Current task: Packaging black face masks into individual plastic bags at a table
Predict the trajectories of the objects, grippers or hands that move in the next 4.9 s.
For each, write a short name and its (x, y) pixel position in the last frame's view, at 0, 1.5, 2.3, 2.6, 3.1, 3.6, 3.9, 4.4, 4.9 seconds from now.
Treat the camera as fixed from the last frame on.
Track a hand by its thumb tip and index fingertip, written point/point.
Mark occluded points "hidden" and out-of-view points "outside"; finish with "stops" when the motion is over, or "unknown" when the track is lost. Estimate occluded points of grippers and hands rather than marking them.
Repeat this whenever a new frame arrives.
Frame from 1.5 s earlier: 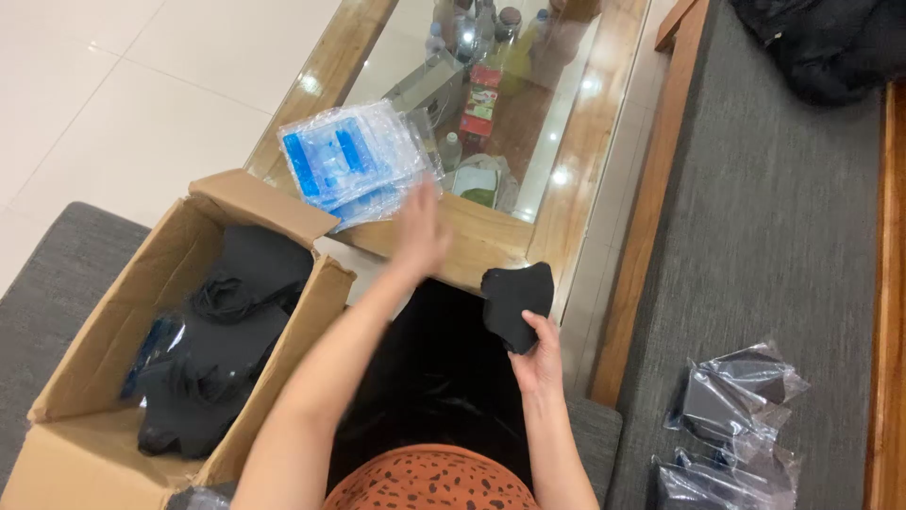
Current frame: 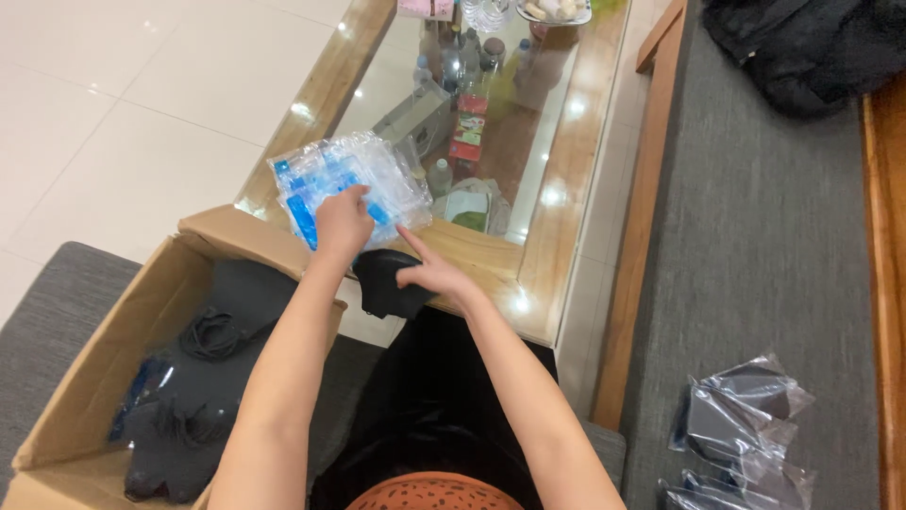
small stack of black face masks: (389, 282) (552, 308) (535, 315) (538, 314) (534, 318) (520, 301) (513, 300) (511, 338) (521, 312)
clear plastic bag with blue print: (340, 198) (472, 271) (506, 273) (509, 274) (490, 288) (509, 299) (514, 300) (511, 338) (521, 312)
left hand: (362, 206)/(370, 194) (486, 299)/(478, 288) (499, 312)/(502, 310) (474, 313)/(449, 289) (486, 313)/(487, 294) (504, 326)/(507, 311) (501, 332)/(504, 316) (483, 333)/(486, 310) (477, 322)/(467, 273)
right hand: (384, 283)/(390, 222) (545, 318)/(562, 303) (523, 311)/(535, 295) (533, 313)/(546, 299) (531, 327)/(546, 304) (524, 318)/(546, 307) (522, 323)/(535, 302) (530, 334)/(542, 304) (513, 337)/(560, 291)

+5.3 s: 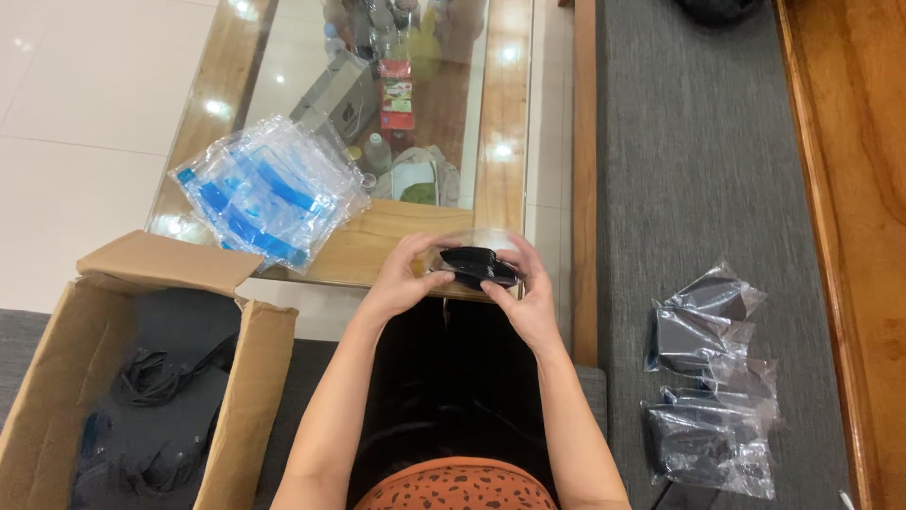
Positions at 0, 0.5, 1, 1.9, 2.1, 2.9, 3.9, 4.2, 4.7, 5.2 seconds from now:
small stack of black face masks: (474, 265) (548, 285) (652, 417) (690, 419) (636, 404) stops
clear plastic bag with blue print: (474, 265) (553, 286) (658, 419) (695, 420) (631, 404) stops
thick stack of black face masks: (174, 343) (174, 343) (174, 343) (174, 343) (174, 343) (174, 343) (174, 318) (134, 317) outside (367, 286)
left hand: (459, 280)/(456, 241) (450, 302)/(443, 278) (440, 324)/(442, 314) (438, 322)/(443, 317) (437, 324)/(439, 314) (33, 389)/(24, 364) (167, 306)/(126, 286) (123, 303)/(124, 300) outside (364, 293)/(351, 264)
right hand: (483, 289)/(515, 235) (550, 302)/(572, 282) (651, 422)/(674, 428) (659, 379)/(697, 375) (530, 320)/(534, 308) (467, 320)/(459, 315) (471, 321)/(463, 316) (471, 321)/(462, 315) (470, 321)/(462, 316) (413, 322)/(435, 263)

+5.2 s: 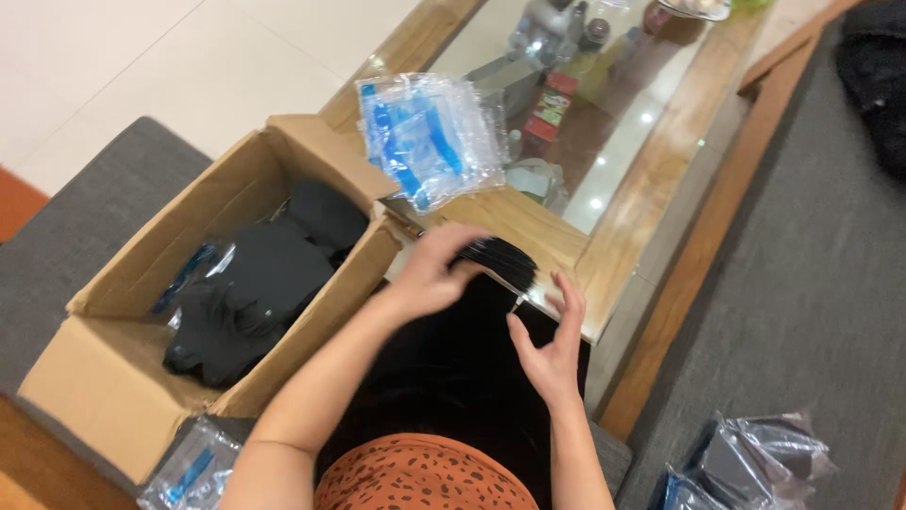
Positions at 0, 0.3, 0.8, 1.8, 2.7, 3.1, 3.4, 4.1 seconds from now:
thick stack of black face masks: (490, 262) (557, 275) (554, 268) (514, 276) (503, 273) stops
single black face mask: hidden hidden hidden hidden hidden (526, 281) (587, 277) (596, 281)
left hand: (485, 267)/(492, 235) (555, 289)/(572, 252) (555, 286)/(574, 261) (530, 288)/(504, 269) (516, 288)/(500, 268) (519, 294)/(507, 268) (510, 285)/(498, 260) (511, 290)/(492, 258)
right hand: (512, 315)/(561, 272) (562, 294)/(586, 274) (568, 295)/(580, 275) (531, 290)/(554, 275) (528, 301)/(534, 287) (540, 297)/(544, 293) (593, 304)/(596, 306) (579, 307)/(594, 289)

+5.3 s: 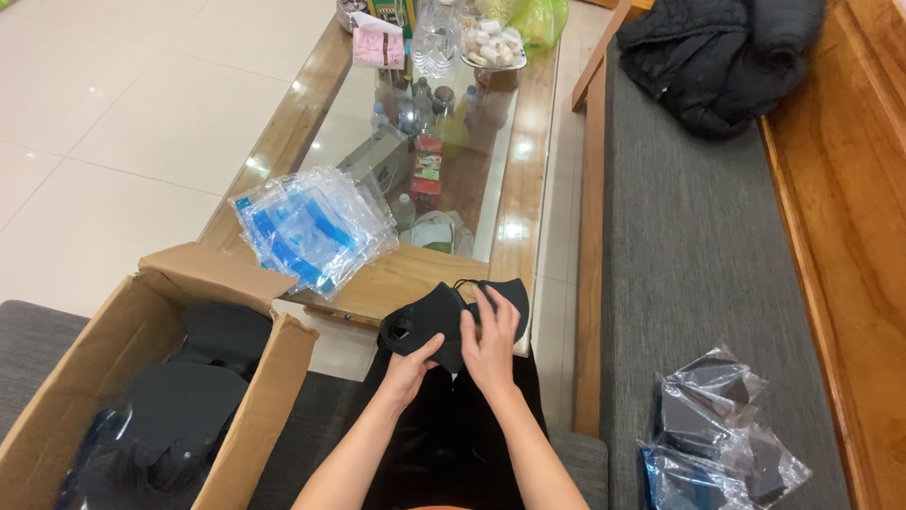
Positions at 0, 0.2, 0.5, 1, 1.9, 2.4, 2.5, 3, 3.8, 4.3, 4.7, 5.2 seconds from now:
single black face mask: hidden hidden hidden (439, 324) (503, 306) stops
right hand: (466, 315)/(474, 291) (441, 303)/(444, 283) (448, 303)/(452, 288) (453, 329)/(459, 314) (517, 329)/(520, 326) (514, 328)/(528, 315) (511, 329)/(520, 316) (510, 328)/(521, 316) (442, 310)/(442, 293) (446, 309)/(446, 299) (450, 343)/(451, 334) (480, 335)/(482, 328)

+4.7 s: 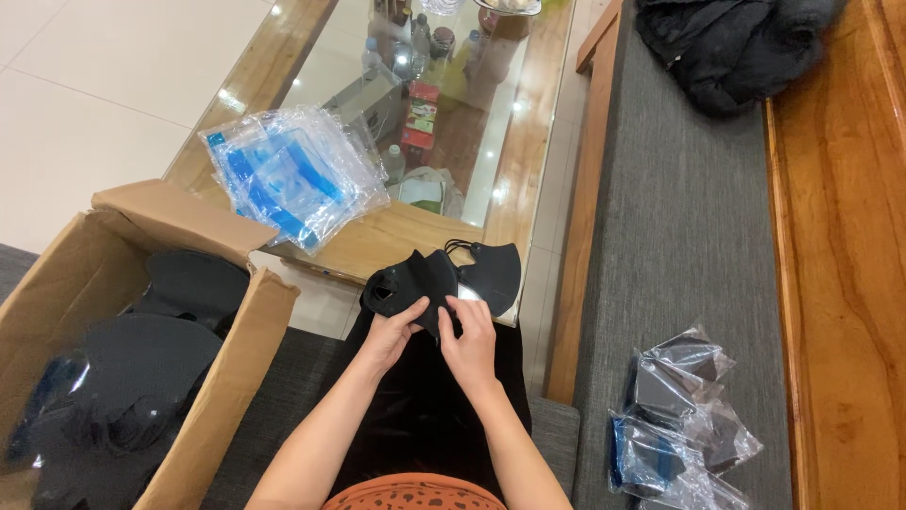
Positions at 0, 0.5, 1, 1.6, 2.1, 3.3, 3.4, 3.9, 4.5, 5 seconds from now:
thick stack of black face masks: (411, 289) (410, 290) (408, 287) (412, 291) (417, 292) (422, 305) (420, 304) (415, 294) stops
single black face mask: (430, 289) (447, 295) (494, 273) (492, 271) (499, 273) (499, 273) (499, 273) (499, 273) hidden hidden
single black face mask: hidden hidden hidden hidden hidden hidden hidden (431, 298) (498, 271) (494, 274)
left hand: (429, 301)/(408, 279) (429, 307)/(415, 281) (422, 303)/(406, 276) (426, 308)/(408, 277) (429, 309)/(408, 280) (440, 321)/(432, 297) (440, 318)/(430, 294) (430, 312)/(413, 286) stops
right hand: (442, 308)/(444, 299) (473, 301)/(475, 294) (509, 297)/(515, 291) (506, 297)/(515, 285) (444, 308)/(467, 279) (454, 285)/(455, 276) (452, 291)/(458, 280) (452, 310)/(452, 303) (510, 297)/(509, 293) (508, 296)/(524, 284)

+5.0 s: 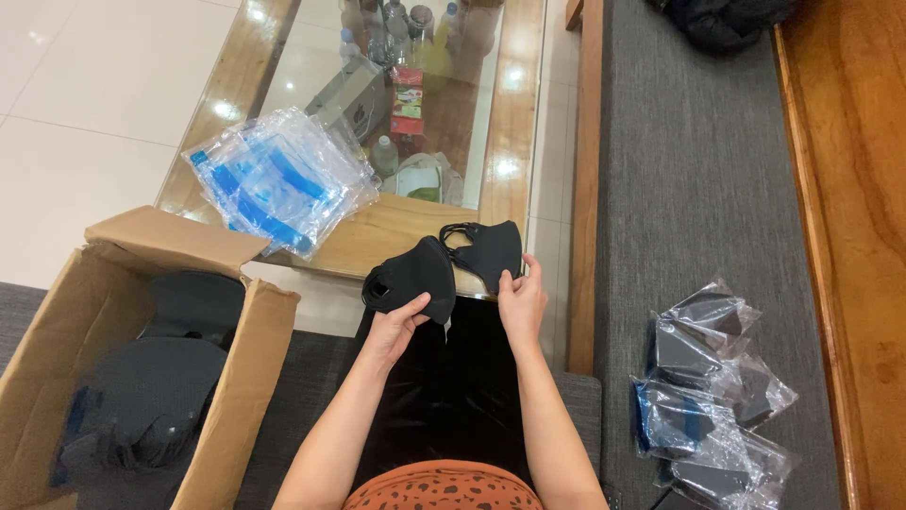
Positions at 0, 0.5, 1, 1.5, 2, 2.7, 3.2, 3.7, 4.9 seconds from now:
single black face mask: hidden hidden hidden hidden (429, 280) (488, 248) (491, 252) stops
left hand: (426, 298)/(414, 270) (430, 300)/(414, 270) (435, 300)/(420, 275) (444, 301)/(435, 284) (432, 293)/(419, 277) (422, 293)/(410, 272) (424, 296)/(411, 270) (425, 295)/(407, 267) (437, 301)/(423, 280)
right hand: (508, 274)/(523, 259) (505, 273)/(515, 259) (440, 276)/(451, 244) (435, 269)/(434, 270) (442, 294)/(444, 284) (501, 277)/(500, 273) (505, 276)/(522, 263) (504, 274)/(513, 259) (446, 287)/(469, 252)

